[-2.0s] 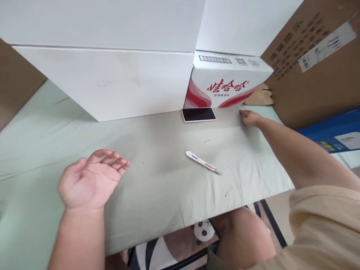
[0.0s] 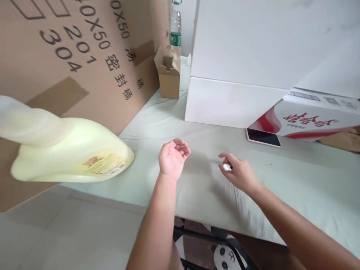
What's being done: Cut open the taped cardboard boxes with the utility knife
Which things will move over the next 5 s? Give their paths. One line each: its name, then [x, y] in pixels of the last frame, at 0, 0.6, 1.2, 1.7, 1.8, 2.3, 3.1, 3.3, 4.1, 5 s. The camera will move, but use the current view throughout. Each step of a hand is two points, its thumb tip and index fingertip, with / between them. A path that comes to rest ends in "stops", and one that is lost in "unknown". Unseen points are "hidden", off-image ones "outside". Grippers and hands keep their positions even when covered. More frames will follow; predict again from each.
white utility knife: [228, 167] [243, 175] [278, 192] [290, 193] [289, 190] [308, 181] [299, 185] [290, 180] [289, 196] [288, 193]
small brown taped cardboard box: [169, 75] [176, 101] [190, 152] [236, 162] [236, 160] [241, 165] [240, 168] [240, 170] [246, 171] [241, 172]
left hand: [175, 141]/[180, 144] [165, 146]/[169, 151] [138, 148]/[134, 143] [173, 150]/[188, 134] [177, 152]/[192, 136] [181, 151]/[197, 137] [198, 154]/[208, 143] [208, 164]/[210, 147] [199, 154]/[207, 154] [208, 159]/[212, 155]

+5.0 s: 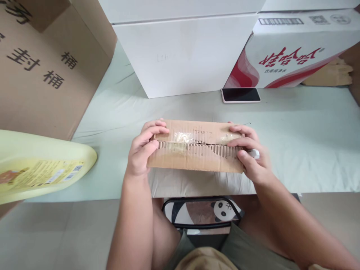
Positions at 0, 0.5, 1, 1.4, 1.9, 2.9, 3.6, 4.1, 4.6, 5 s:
white utility knife: [253, 154] [252, 152] [252, 151] [260, 146] [239, 159] [256, 158] [251, 153] [250, 156] [251, 152] [251, 148]
small brown taped cardboard box: [197, 146] [197, 146] [196, 146] [196, 145] [188, 133] [198, 113] [202, 143] [197, 158] [224, 164] [221, 166]
left hand: [157, 140]/[166, 134] [159, 144]/[167, 135] [158, 143]/[166, 142] [154, 144]/[163, 140] [139, 143]/[145, 136] [161, 133]/[178, 137] [167, 130]/[166, 128] [169, 136]/[159, 121] [196, 141]/[187, 126] [198, 143]/[190, 126]
right hand: [235, 153]/[226, 150] [230, 149]/[226, 146] [231, 145]/[226, 146] [248, 135]/[242, 124] [226, 137]/[228, 141] [236, 157]/[224, 134] [229, 155]/[223, 147] [234, 154]/[226, 152] unknown

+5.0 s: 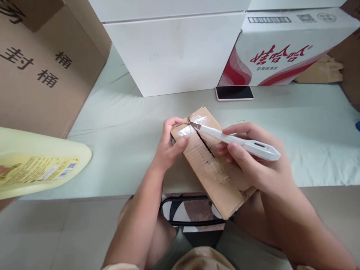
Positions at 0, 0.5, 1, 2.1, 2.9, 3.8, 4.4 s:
white utility knife: [236, 141] [261, 152] [230, 150] [232, 162] [262, 120] hidden hidden
small brown taped cardboard box: [211, 161] [211, 160] [208, 161] [207, 161] [182, 135] [201, 134] [205, 153]
left hand: [188, 138]/[181, 123] [186, 139]/[180, 123] [186, 138]/[180, 123] [185, 138]/[179, 124] [134, 120]/[141, 118] [149, 153]/[151, 148] [180, 154]/[153, 106]
right hand: [222, 146]/[221, 141] [236, 149]/[235, 144] [218, 152]/[219, 146] [222, 157]/[220, 158] [246, 125]/[249, 115] [225, 137]/[233, 116] [259, 147]/[253, 143]

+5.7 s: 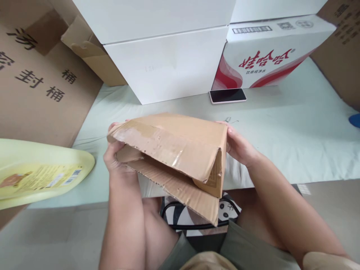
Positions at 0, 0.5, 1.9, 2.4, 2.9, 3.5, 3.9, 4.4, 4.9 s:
small brown taped cardboard box: [174, 157] [180, 159] [191, 120] [189, 117] [192, 122] [182, 131] [192, 149] [201, 153] [197, 147]
left hand: [126, 138]/[120, 131] [133, 136]/[122, 130] [171, 146]/[171, 128] [167, 134]/[157, 127] [151, 132]/[147, 136] [139, 130]/[142, 129] [153, 130]/[152, 137] [169, 137]/[158, 141] [174, 146]/[171, 141]
right hand: [226, 128]/[214, 126] [236, 142]/[223, 125] unknown

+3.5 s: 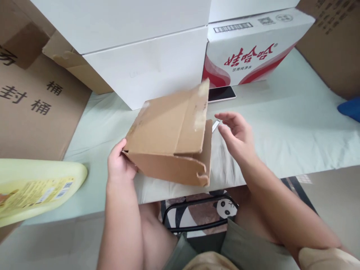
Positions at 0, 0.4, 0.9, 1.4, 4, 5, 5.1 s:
small brown taped cardboard box: [172, 135] [185, 151] [195, 154] [191, 149] [291, 64] stops
small brown taped cardboard box: [79, 66] [79, 66] [79, 66] [79, 66] [79, 66] [77, 70] [73, 73]
left hand: [127, 138]/[131, 137] [141, 137]/[142, 144] [159, 142]/[149, 146] [163, 151]/[162, 145] [155, 133]/[157, 140] [115, 144]/[121, 147] [109, 145]/[113, 149]
right hand: [215, 127]/[215, 120] [214, 129]/[218, 130] [228, 117]/[221, 122] [224, 121]/[220, 117] [263, 83]/[267, 83] [80, 80]/[89, 78] [81, 86]/[84, 82]

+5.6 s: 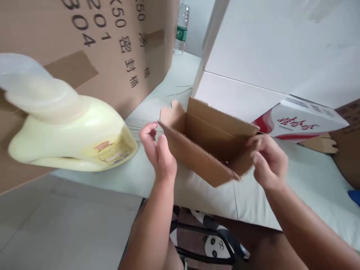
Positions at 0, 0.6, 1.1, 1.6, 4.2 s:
small brown taped cardboard box: [208, 143] [261, 162] [273, 163] [276, 165] [275, 156]
left hand: [163, 135]/[162, 129] [225, 134]/[218, 133] [224, 136]/[227, 135] [221, 138]/[226, 135] unknown
right hand: [250, 149]/[253, 159] [268, 186]/[265, 170] [273, 190]/[268, 178] [269, 195]/[265, 182] [282, 180]/[272, 159]

